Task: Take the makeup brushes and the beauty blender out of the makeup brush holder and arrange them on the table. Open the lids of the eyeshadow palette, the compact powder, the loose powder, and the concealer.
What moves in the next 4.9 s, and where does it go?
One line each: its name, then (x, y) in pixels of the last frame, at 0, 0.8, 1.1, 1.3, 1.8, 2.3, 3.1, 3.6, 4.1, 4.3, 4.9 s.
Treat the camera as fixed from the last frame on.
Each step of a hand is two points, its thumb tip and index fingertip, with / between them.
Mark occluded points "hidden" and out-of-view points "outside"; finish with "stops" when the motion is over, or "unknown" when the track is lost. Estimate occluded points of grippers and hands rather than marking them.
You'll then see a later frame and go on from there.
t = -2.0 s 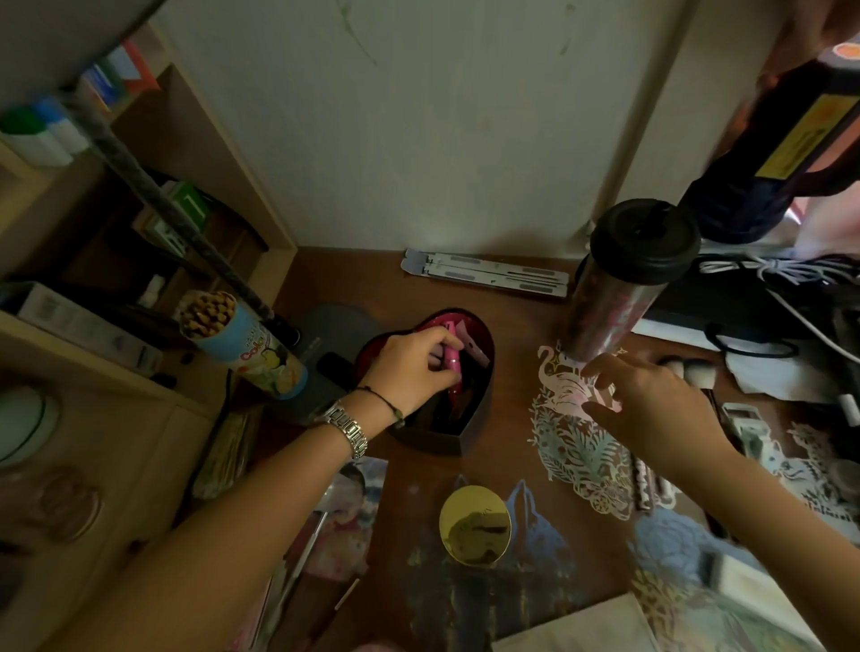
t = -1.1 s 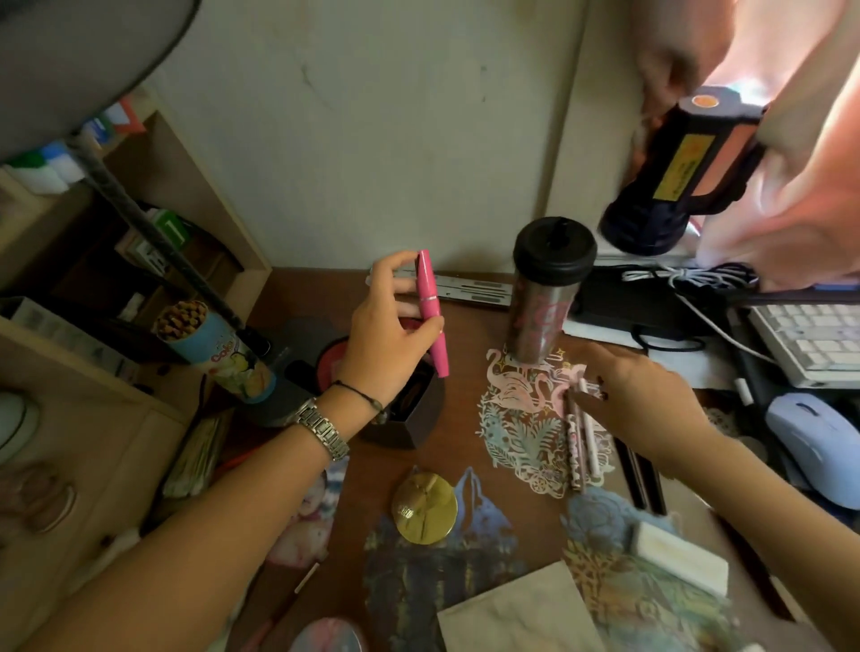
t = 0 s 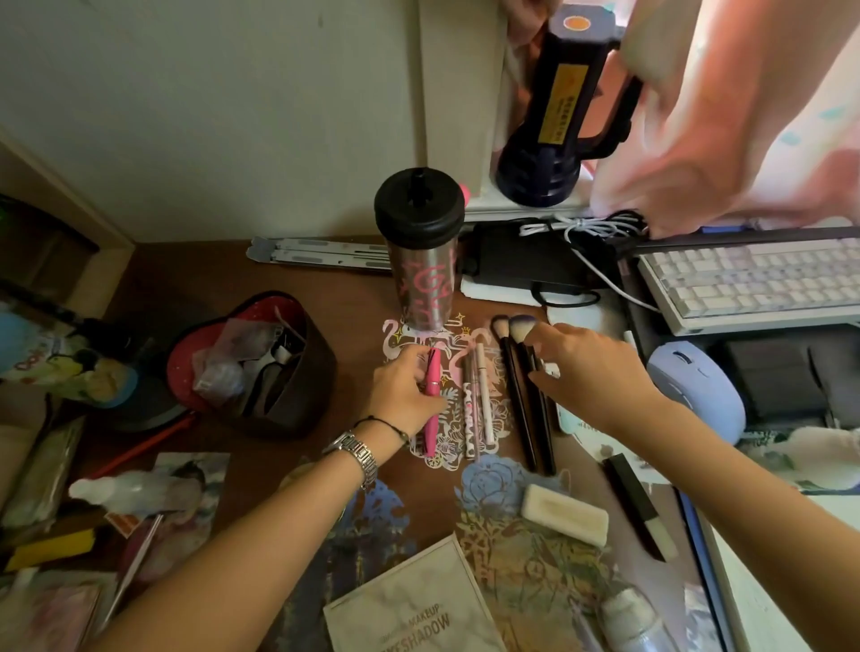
white marbled eyeshadow palette: (414, 610) (414, 610) (414, 610) (414, 610) (414, 610) (414, 610) (414, 610) (430, 641) (430, 643) (428, 644) outside
left hand: (447, 401)/(438, 353) (459, 409)/(438, 358) (443, 394)/(430, 364) (413, 395)/(413, 373) (269, 387)/(277, 353) (266, 433)/(276, 392) outside outside/(404, 638) outside/(416, 612) outside/(416, 611) outside/(416, 609)
right hand: (526, 355)/(523, 326) (536, 366)/(531, 339) (532, 367)/(528, 346) (524, 370)/(519, 340) (467, 330)/(477, 292) (471, 370)/(478, 328) outside outside/(471, 640) outside/(466, 639) outside/(466, 631) outside/(468, 618)

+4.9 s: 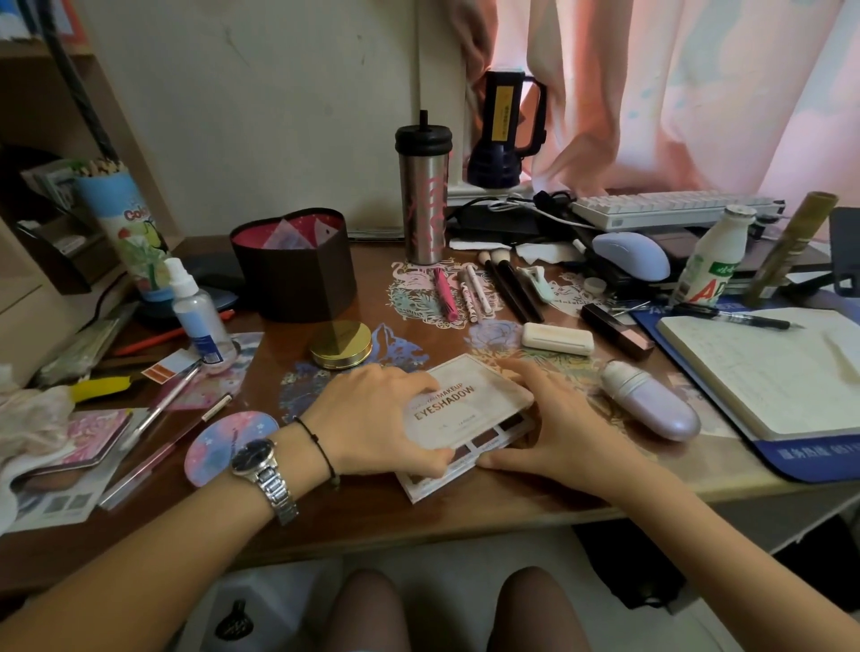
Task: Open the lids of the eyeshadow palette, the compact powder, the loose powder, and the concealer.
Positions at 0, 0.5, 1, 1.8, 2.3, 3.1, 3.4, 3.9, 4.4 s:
white marbled eyeshadow palette: (457, 422) (457, 426) (463, 429) (465, 434) (466, 444) (434, 437) stops
round gold powder compact: (340, 344) (340, 344) (340, 344) (340, 344) (340, 344) (350, 337) (352, 339) (394, 331) (403, 369)
left hand: (454, 457)/(444, 381) (448, 422)/(454, 397) (440, 345)/(467, 324) (370, 334)/(385, 327) (347, 374)/(374, 365) (374, 357)/(349, 312) (370, 355)/(353, 318) (407, 339)/(403, 299) (414, 368)/(415, 322)
right hand: (477, 462)/(489, 358) (478, 463)/(511, 324) (509, 461)/(516, 334) (556, 468)/(527, 374) (540, 394)/(534, 371) (491, 374)/(482, 352) (472, 372)/(467, 351) (423, 350)/(419, 298) (416, 361)/(395, 318)

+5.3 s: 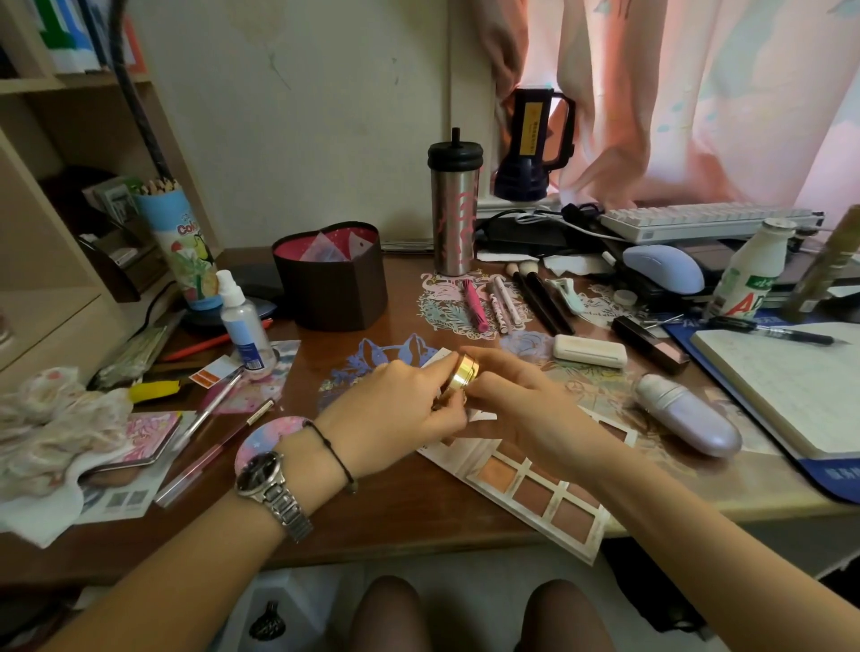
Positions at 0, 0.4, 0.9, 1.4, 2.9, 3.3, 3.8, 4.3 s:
round gold powder compact: (460, 378) (463, 380) (454, 378) (441, 363) (361, 326) (366, 327) (354, 335) (354, 335)
clear loose powder jar: (292, 486) (292, 486) (292, 486) (292, 486) (292, 486) (292, 486) (292, 486) (310, 466)
pink and blue loose powder lid: (270, 444) (270, 444) (270, 444) (270, 444) (270, 444) (270, 444) (270, 444) (246, 463)
left hand: (470, 392)/(474, 349) (465, 391)/(468, 341) (450, 367)/(453, 336) (434, 337)/(447, 320) (332, 296)/(338, 290) (338, 307)/(341, 294) (318, 317)/(309, 297) (329, 490)/(318, 402)
right hand: (458, 380)/(443, 354) (454, 379)/(439, 360) (452, 375)/(443, 345) (419, 403)/(446, 330) (382, 372)/(388, 322) (380, 374)/(393, 328) (399, 349)/(408, 305) (391, 398)/(389, 346)

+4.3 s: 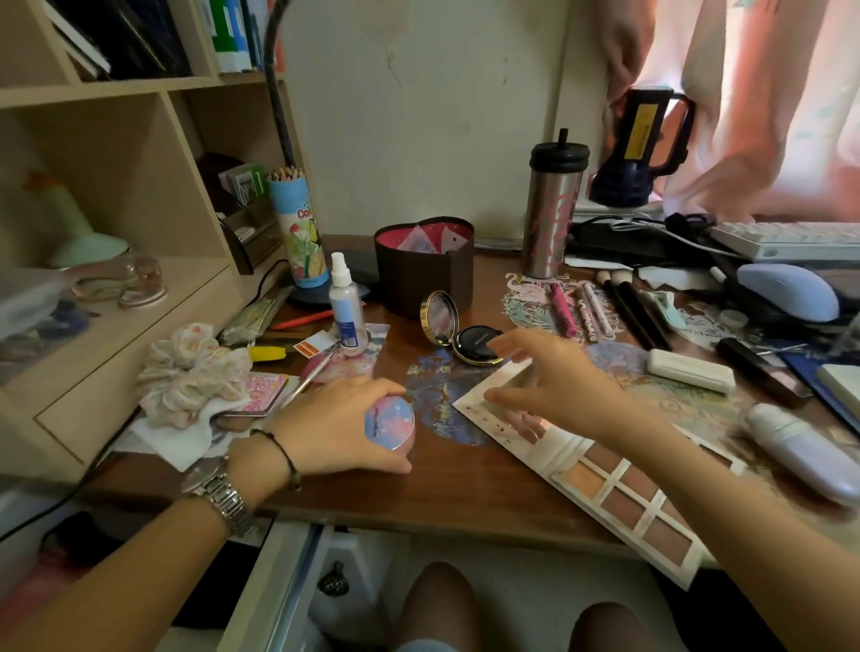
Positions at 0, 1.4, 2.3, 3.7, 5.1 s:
clear loose powder jar: (395, 442) (524, 390) (535, 382) (524, 389) (449, 419)
pink and blue loose powder lid: (386, 422) (499, 378) (505, 379) (495, 384) (377, 412)
left hand: (419, 466)/(410, 383) (549, 384)/(527, 340) (534, 404)/(528, 318) (521, 374)/(506, 336) (398, 438)/(371, 378)
right hand: (483, 389)/(483, 339) (487, 424)/(516, 352) (494, 422)/(518, 335) (488, 433)/(511, 342) (420, 454)/(440, 382)

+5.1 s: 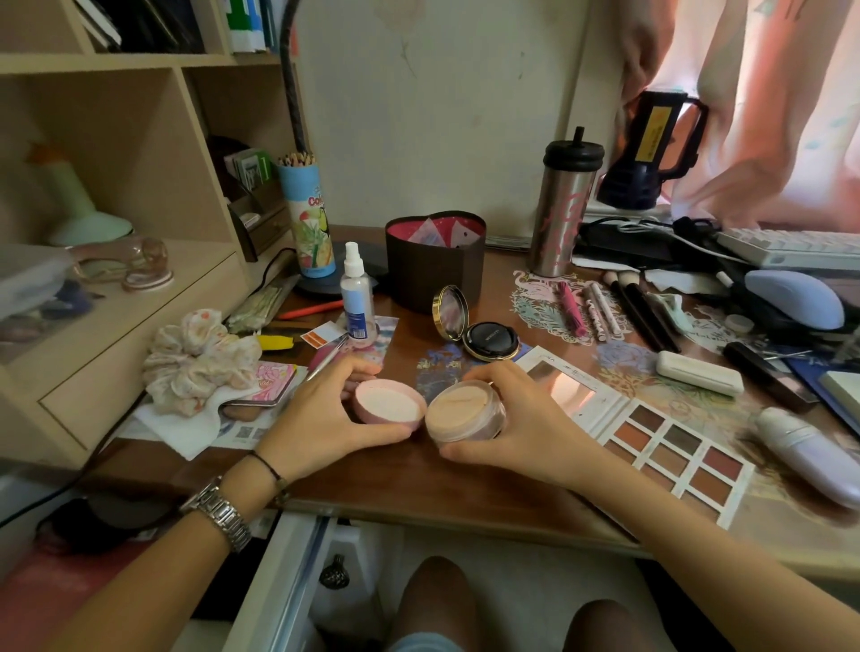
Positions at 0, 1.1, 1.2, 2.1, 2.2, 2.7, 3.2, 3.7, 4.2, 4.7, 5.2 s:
small white concealer case: (699, 374) (699, 374) (699, 374) (709, 370) (707, 371) (702, 371) (700, 351) (681, 364) (655, 390) (661, 360) (667, 359)
left hand: (414, 432)/(385, 371) (438, 380)/(423, 319) (473, 351)/(468, 309) (705, 364)/(700, 341) (708, 367)/(703, 344) (706, 378)/(701, 357) (698, 370)/(696, 337) (675, 369)/(668, 353) (653, 388)/(657, 370) (666, 359)/(670, 312) (674, 356)/(682, 299)
right hand: (438, 448)/(456, 377) (508, 406)/(514, 351) (559, 384)/(561, 346) (782, 384)/(785, 353) (781, 383)/(785, 350) (775, 373)/(775, 352) (734, 356)/(741, 320) (688, 378)/(690, 351) (682, 389)/(674, 362) (676, 359)/(666, 321) (673, 359)/(660, 311)

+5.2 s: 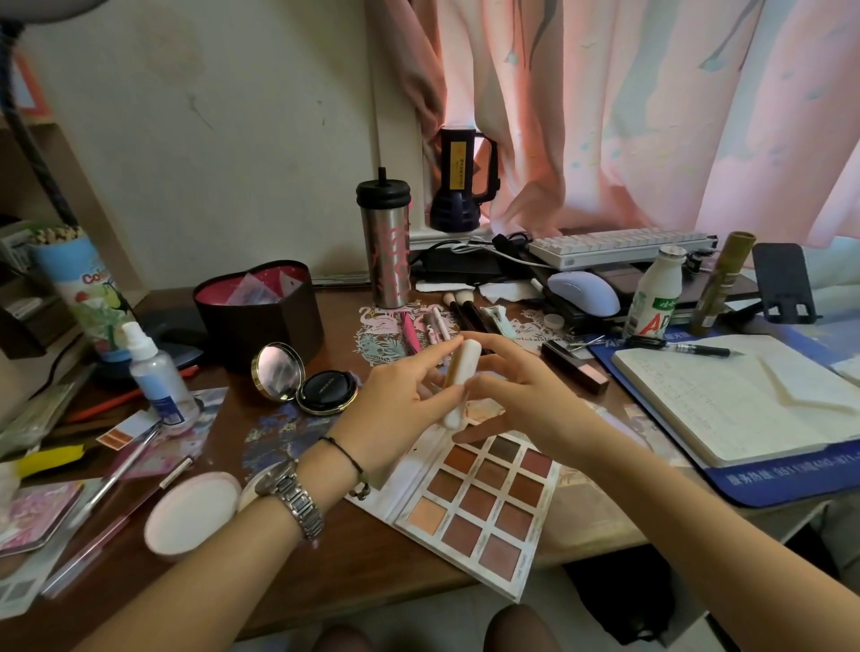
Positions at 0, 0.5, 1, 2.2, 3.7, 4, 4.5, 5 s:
left hand: (464, 380)/(466, 324) (469, 377)/(468, 319) (470, 383)/(474, 329) (461, 358)/(462, 318) (436, 360)/(449, 347) (430, 348)/(437, 339) (512, 350)/(517, 340) (578, 406)/(586, 389)
right hand: (467, 382)/(450, 339) (464, 383)/(447, 338) (466, 385)/(451, 347) (463, 419)/(473, 316) (452, 402)/(465, 347) (461, 385)/(468, 338) (561, 375)/(573, 331) (584, 447)/(597, 396)

